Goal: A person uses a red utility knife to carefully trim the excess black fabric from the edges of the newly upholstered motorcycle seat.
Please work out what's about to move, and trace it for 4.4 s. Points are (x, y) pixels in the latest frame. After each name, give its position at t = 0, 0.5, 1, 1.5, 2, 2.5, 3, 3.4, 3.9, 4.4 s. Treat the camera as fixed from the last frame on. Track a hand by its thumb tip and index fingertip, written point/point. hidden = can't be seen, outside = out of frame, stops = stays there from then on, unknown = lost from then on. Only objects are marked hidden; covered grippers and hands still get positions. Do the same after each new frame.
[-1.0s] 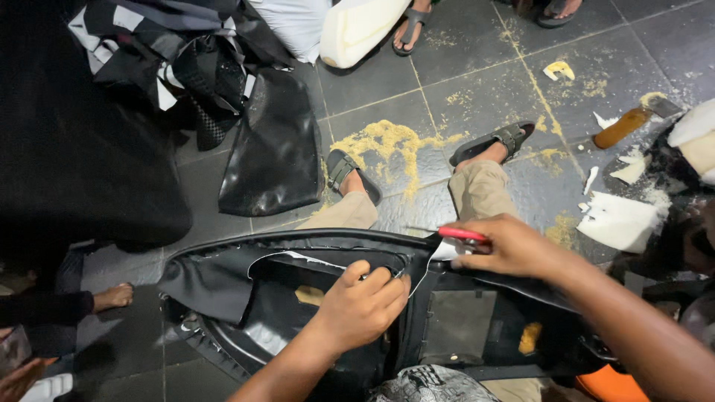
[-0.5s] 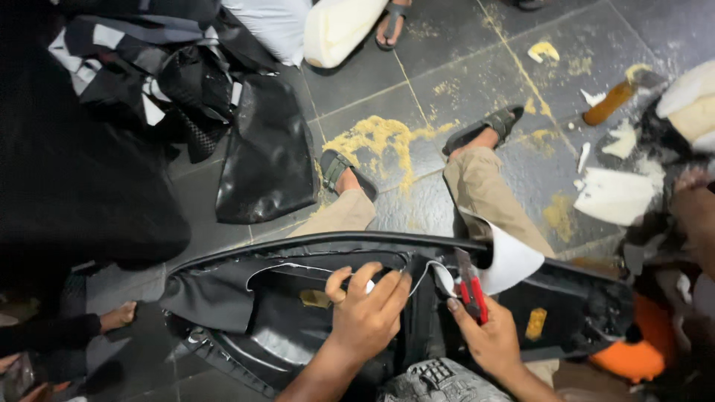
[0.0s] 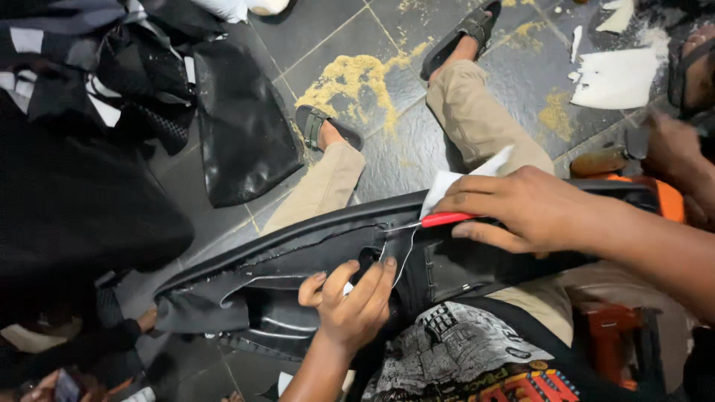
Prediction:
red utility knife: (438, 220) (442, 235) (445, 224) (440, 222) (437, 223) (475, 207) (452, 151) (360, 159) (357, 127) (374, 151)
black motorcycle seat: (397, 268) (398, 264) (387, 271) (379, 275) (376, 276) (377, 270) (323, 269) (300, 261) (326, 248) (391, 245)
left hand: (380, 291)/(393, 269) (384, 295)/(396, 276) (390, 293)/(396, 285) (394, 286)/(394, 282) (399, 283)/(395, 287) (399, 309)/(393, 317) (387, 350)/(388, 352) (240, 293)/(157, 250) (209, 293)/(183, 272) (285, 375)/(229, 349)
right hand: (459, 238)/(437, 218) (459, 257)/(444, 228) (472, 245)/(460, 216) (462, 244)/(456, 218) (457, 240)/(479, 226) (499, 229)/(516, 212) (459, 174)/(447, 158) (368, 188)/(373, 158) (373, 159)/(365, 138) (395, 179)/(385, 155)

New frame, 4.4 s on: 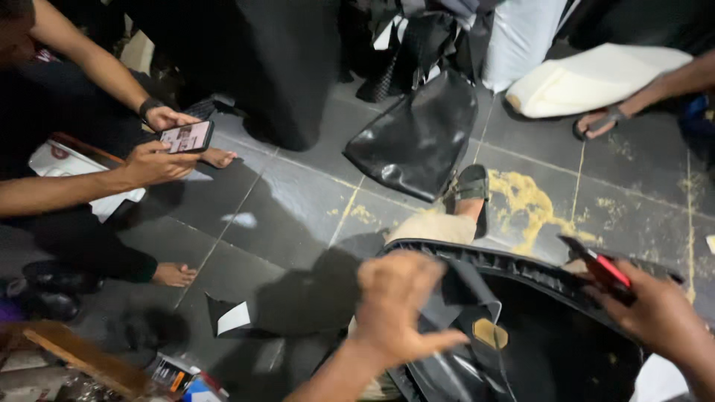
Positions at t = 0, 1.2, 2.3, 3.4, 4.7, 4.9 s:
red utility knife: (601, 268) (483, 291) (477, 274) (483, 282) (471, 268) (472, 270)
black motorcycle seat: (520, 333) (512, 303) (515, 296) (503, 295) (476, 289) (473, 287)
left hand: (460, 333)/(436, 269) (441, 293)/(461, 287) (421, 274)/(422, 246) (440, 269)/(437, 282) (428, 310)/(444, 305) (429, 305)/(452, 313)
right hand: (595, 301)/(603, 279) (500, 331)/(484, 289) (500, 317)/(482, 273) (525, 333)/(487, 288) (521, 308)/(469, 268) (522, 313)/(470, 270)

